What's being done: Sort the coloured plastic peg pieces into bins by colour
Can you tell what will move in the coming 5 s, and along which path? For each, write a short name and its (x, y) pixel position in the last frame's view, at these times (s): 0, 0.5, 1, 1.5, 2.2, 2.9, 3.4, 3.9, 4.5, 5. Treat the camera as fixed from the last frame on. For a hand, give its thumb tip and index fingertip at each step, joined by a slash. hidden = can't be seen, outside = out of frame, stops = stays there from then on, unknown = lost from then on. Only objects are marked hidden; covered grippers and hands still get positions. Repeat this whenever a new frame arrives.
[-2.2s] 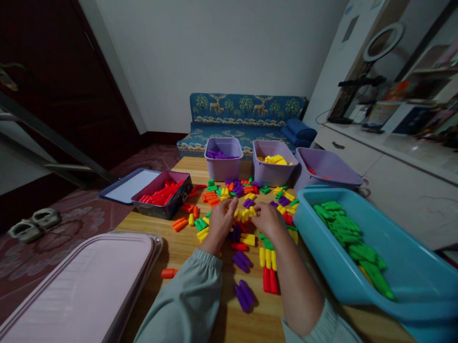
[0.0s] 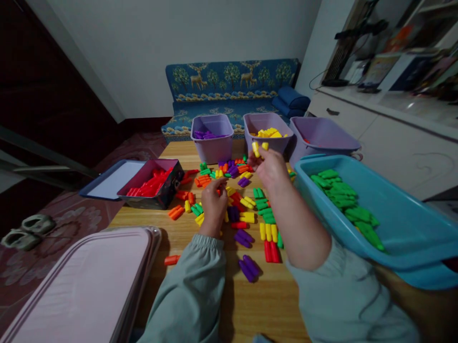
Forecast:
bunch of yellow peg pieces: hidden hidden hidden (247, 201) (243, 182) (241, 185) (243, 187) (241, 186) (240, 189) (236, 184)
left hand: (223, 187)/(229, 179) (232, 191)/(232, 185) (232, 192)/(232, 186) (227, 183)/(229, 180) (237, 189)/(237, 179) (235, 184)/(239, 177) (241, 187)/(240, 180) (239, 185)/(239, 180) (234, 193)/(241, 181) (229, 178)/(234, 171)

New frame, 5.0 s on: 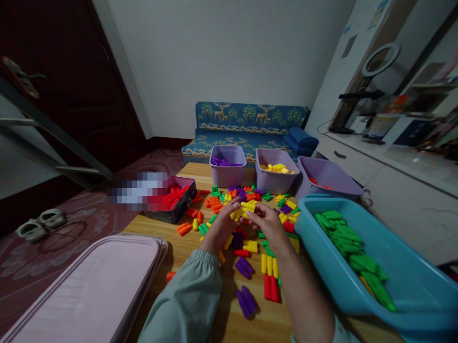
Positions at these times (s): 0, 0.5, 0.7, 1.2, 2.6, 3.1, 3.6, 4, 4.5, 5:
left hand: (238, 203)/(243, 198) (239, 209)/(242, 195) (239, 205)/(240, 196) (235, 200)/(243, 196) (247, 223)/(253, 216) (247, 224)/(253, 216) (247, 222)/(253, 216) (243, 215)/(247, 212) stops
right hand: (247, 212)/(247, 209) (242, 215)/(247, 212) (243, 214)/(249, 210) (240, 218)/(247, 213) unknown

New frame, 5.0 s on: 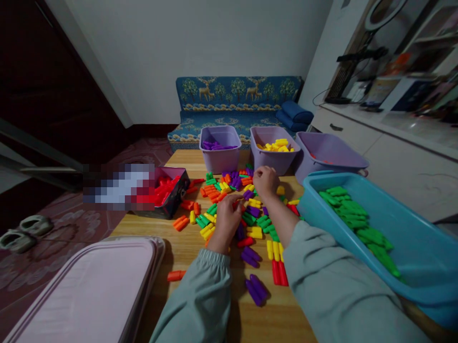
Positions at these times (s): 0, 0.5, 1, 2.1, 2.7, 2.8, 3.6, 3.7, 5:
bunch of yellow peg pieces: hidden hidden hidden (262, 222) (259, 219) (259, 219) (252, 206) (252, 205) (233, 207)
left hand: (241, 202)/(245, 197) (238, 203)/(245, 197) (230, 199)/(234, 193) (246, 210)/(247, 210) (248, 251)/(255, 238) (250, 251)/(255, 238) (252, 210)/(249, 209) (252, 203)/(244, 203) (238, 196)/(240, 194)
right hand: (259, 173)/(254, 174) (232, 175)/(239, 172) (239, 190)/(242, 192) (272, 220)/(266, 218) (263, 225)/(259, 218) (265, 223)/(261, 219) (255, 208)/(256, 206) (254, 203)/(255, 202) (257, 215)/(250, 203)

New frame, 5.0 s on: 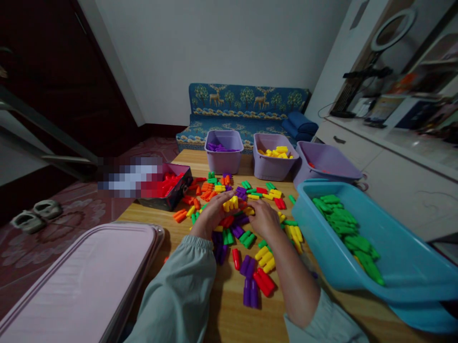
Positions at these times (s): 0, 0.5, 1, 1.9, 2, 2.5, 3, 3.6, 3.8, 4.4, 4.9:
bunch of yellow peg pieces: (230, 204) (230, 204) (232, 203) (236, 201) (239, 200) (241, 197) (242, 197) (247, 198) (247, 201) (255, 192) (273, 136)
left hand: (236, 194)/(238, 193) (235, 193)/(237, 191) (242, 196)/(242, 191) (229, 182)/(238, 186) (229, 182)/(238, 186) (241, 201)/(242, 184) (243, 199)/(243, 185) (253, 201)/(252, 186) (254, 204)/(254, 188) (224, 187)/(235, 188) (222, 187)/(235, 187)
right hand: (252, 215)/(247, 204) (255, 214)/(260, 214) (251, 200)/(253, 210) (248, 198)/(249, 199) (244, 200)/(246, 200) (242, 200)/(249, 194) (242, 203)/(247, 197) (242, 206)/(242, 198) (243, 208)/(242, 199) (255, 184)/(254, 187) (274, 129)/(270, 131)

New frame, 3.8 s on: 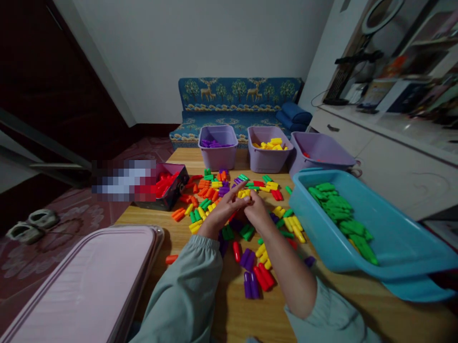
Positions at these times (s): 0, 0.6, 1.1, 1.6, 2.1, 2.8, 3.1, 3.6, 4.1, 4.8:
bunch of yellow peg pieces: (244, 194) (251, 185) (266, 127) (267, 135) (269, 143) hidden hidden hidden hidden hidden
bunch of yellow peg pieces: hidden hidden (290, 224) (290, 224) (290, 224) (279, 211) (271, 210) (256, 200) (261, 200) (258, 205)
left hand: (251, 197)/(250, 182) (220, 183)/(232, 182) (218, 183)/(231, 182) (216, 182)/(230, 180) (217, 183)/(230, 181) (218, 183)/(230, 180) (221, 185)/(230, 182) (224, 186)/(230, 182) (206, 186)/(205, 183) (226, 194)/(226, 186)
right hand: (240, 202)/(239, 193) (250, 178)/(250, 181) (267, 121)/(264, 123) unknown

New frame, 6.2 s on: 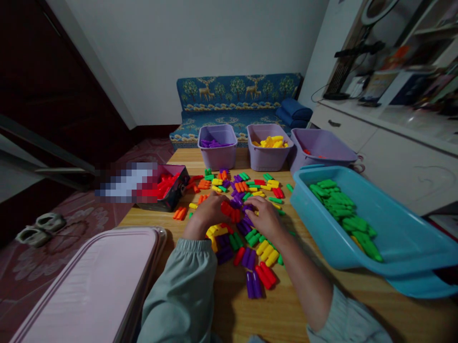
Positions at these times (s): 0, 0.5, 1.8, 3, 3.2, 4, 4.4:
left hand: (229, 221)/(232, 206) (226, 211)/(226, 197) (246, 195)/(252, 192) (255, 199)/(254, 192) (256, 202)/(256, 197) (255, 204)/(251, 191) (254, 201)/(252, 193)
right hand: (249, 210)/(242, 206) (249, 209)/(243, 206) (243, 201)/(246, 199) (248, 198)/(250, 192) (252, 194)/(252, 193) (250, 196)/(248, 193) (254, 193)/(253, 194)

